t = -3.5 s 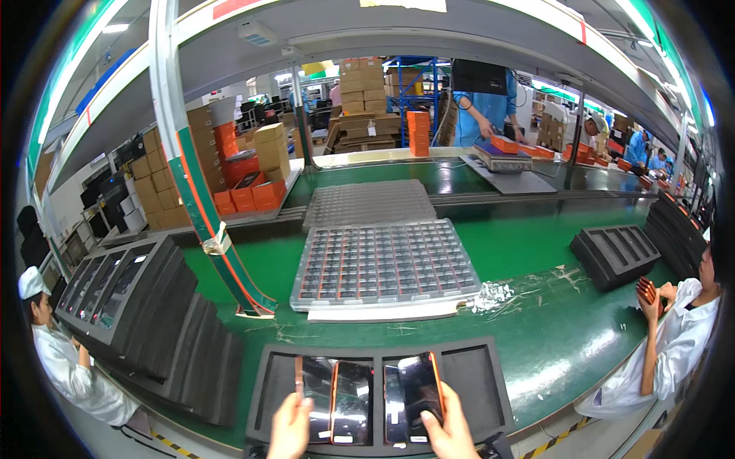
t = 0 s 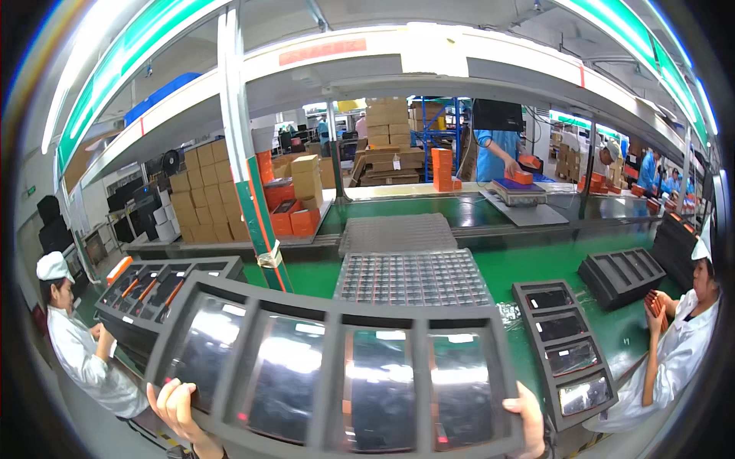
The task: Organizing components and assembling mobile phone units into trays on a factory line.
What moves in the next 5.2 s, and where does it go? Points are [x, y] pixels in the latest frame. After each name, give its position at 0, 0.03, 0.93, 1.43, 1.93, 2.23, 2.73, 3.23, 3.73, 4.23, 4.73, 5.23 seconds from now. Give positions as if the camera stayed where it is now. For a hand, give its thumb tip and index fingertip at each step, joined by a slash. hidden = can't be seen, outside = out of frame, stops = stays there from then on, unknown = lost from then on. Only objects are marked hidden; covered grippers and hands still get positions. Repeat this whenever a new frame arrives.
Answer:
black foam tray with four slots: [333, 373] [345, 378] [388, 401] stops
stack of orange-edged phones: [204, 350] [214, 357] [317, 390] [318, 381] [366, 398] [366, 401] [369, 390] [420, 401] [426, 401] [444, 389] [426, 392] [414, 397]
orange-edged phone: [285, 376] [297, 382] [366, 400] [366, 400] [367, 401] [367, 402] [369, 391] hidden hidden hidden hidden hidden
orange-edged phone: [379, 389] [393, 392] [421, 400] [421, 400] [421, 400] [421, 400] [421, 400] [424, 402] [427, 403] hidden hidden hidden
left hand: [196, 403]/[185, 391] [196, 406]/[185, 395] [322, 393]/[308, 372] [329, 387]/[309, 368] [369, 407]/[347, 379] [362, 397]/[350, 380] [375, 391]/[364, 378] [424, 401]/[406, 381] [427, 398]/[410, 380] [450, 403]/[436, 385] [431, 404]/[412, 374] [421, 402]/[404, 376]
right hand: [504, 399]/[490, 377] [513, 398]/[500, 378] [503, 402]/[501, 390] [502, 408]/[497, 405] [501, 410]/[495, 409] [499, 408]/[494, 408] [497, 409]/[493, 408] [495, 412]/[491, 411] [494, 412]/[490, 410] [491, 413]/[496, 394] [467, 413]/[498, 372] [465, 408]/[484, 376]

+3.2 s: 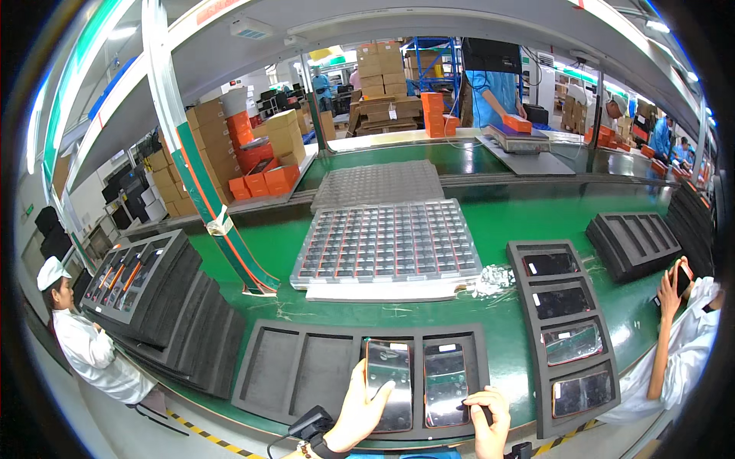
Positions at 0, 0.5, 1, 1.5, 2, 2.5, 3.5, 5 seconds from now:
stack of orange-edged phones: [388, 384] [396, 385] [412, 376] [392, 377] [381, 381] [373, 375] [361, 407] [380, 392]
orange-edged phone: [446, 383] [446, 383] [446, 383] [446, 383] [441, 381] [432, 362] [367, 407] hidden
left hand: [393, 385]/[375, 360] [394, 384]/[380, 357] [417, 395]/[404, 370] [397, 393]/[379, 354] [387, 388]/[373, 353] [371, 373]/[372, 356] [362, 406]/[376, 382] [403, 420]/[369, 368]
right hand: [475, 408]/[470, 406] [473, 408]/[468, 405] [470, 408]/[477, 386] [443, 403]/[484, 357] [441, 397]/[467, 360] [449, 372]/[470, 345] [403, 430]/[386, 385] [378, 434]/[387, 389]

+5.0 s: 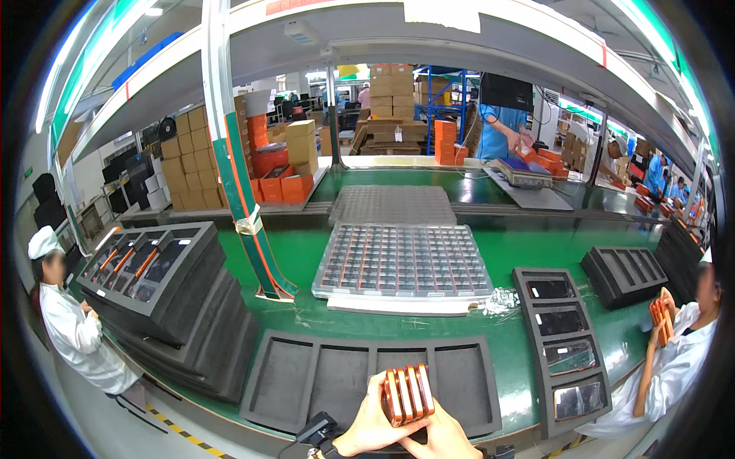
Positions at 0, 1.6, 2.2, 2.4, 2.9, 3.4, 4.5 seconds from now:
stack of orange-edged phones: [407, 395] [387, 397] [396, 385] [407, 387] stops
left hand: [428, 421]/[395, 373] [377, 410]/[390, 379] [398, 405]/[405, 384] [397, 405]/[406, 383] [395, 404]/[407, 379] [408, 386]/[409, 373] [404, 403]/[409, 383]
right hand: [402, 436]/[415, 391] [403, 415]/[411, 385] [294, 425]/[298, 378] [320, 413]/[322, 379] [311, 433]/[296, 405] [287, 405]/[300, 387] [311, 406]/[327, 393]

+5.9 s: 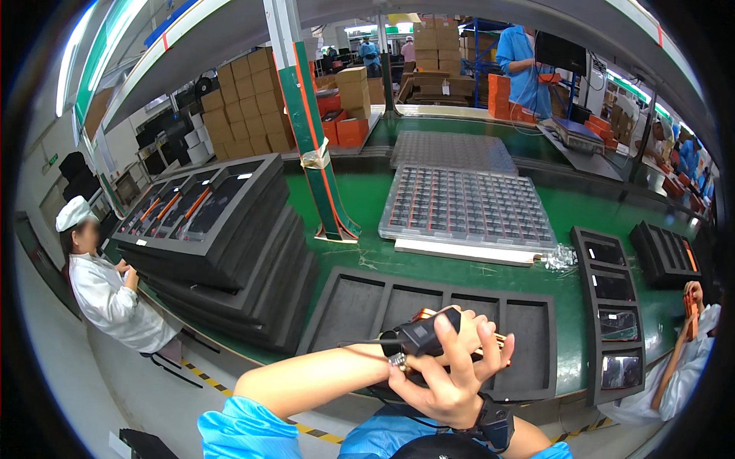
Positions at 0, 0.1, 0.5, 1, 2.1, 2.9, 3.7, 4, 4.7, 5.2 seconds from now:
left hand: [472, 351]/[479, 333] [460, 350]/[470, 330] [468, 352]/[473, 336] [472, 356]/[476, 338] [454, 359]/[477, 337] [470, 351]/[481, 338] [460, 357]/[470, 344] stops
right hand: [395, 362]/[412, 360] [381, 383]/[396, 378] [392, 414]/[396, 393] [383, 400]/[389, 377] [492, 278]/[489, 261] [438, 211]/[435, 204] [451, 175]/[448, 173] [432, 233]/[426, 226] [431, 241]/[430, 233] [433, 227]/[433, 222]

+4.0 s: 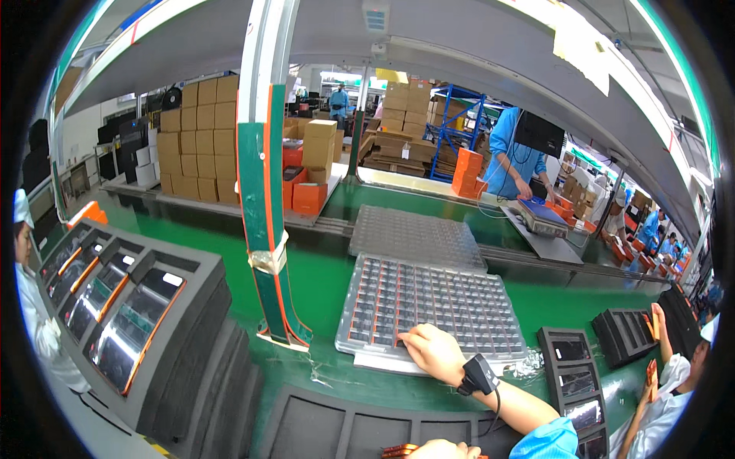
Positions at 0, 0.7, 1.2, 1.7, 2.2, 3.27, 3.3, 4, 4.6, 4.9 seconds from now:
stack of orange-edged phones: [431, 453] [439, 455] [440, 453] [440, 453] [440, 452] [443, 454] [443, 454] outside outside outside
small SIM card trays: [399, 339] [402, 343] [404, 329] [403, 329] [400, 330] [418, 321] [418, 324] outside [464, 455] outside
left hand: outside/[462, 454] outside/[464, 448] outside/[466, 447] outside/[464, 448] outside/[464, 449] outside/[466, 450] outside/[466, 451] outside/[482, 447] outside outside
right hand: [409, 345]/[403, 337] [406, 353]/[406, 345] [408, 336]/[409, 330] [410, 336]/[409, 331] [407, 336]/[405, 330] [419, 330]/[418, 323] [423, 332]/[421, 325] outside outside/[467, 458] outside

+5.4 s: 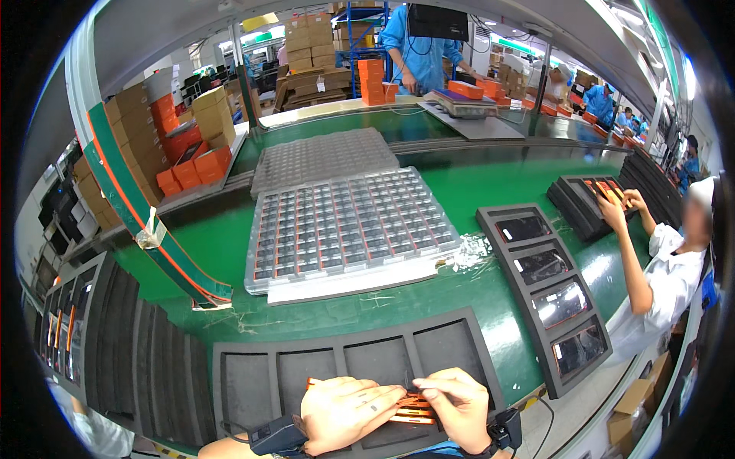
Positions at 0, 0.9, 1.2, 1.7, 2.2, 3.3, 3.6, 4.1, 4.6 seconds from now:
right hand: [419, 395]/[419, 381] [420, 395]/[421, 394] [407, 418]/[417, 394] [417, 432]/[421, 397] [407, 427]/[417, 397] [409, 400]/[416, 394] [426, 397]/[442, 397] [419, 403]/[426, 400] [419, 417]/[416, 403]

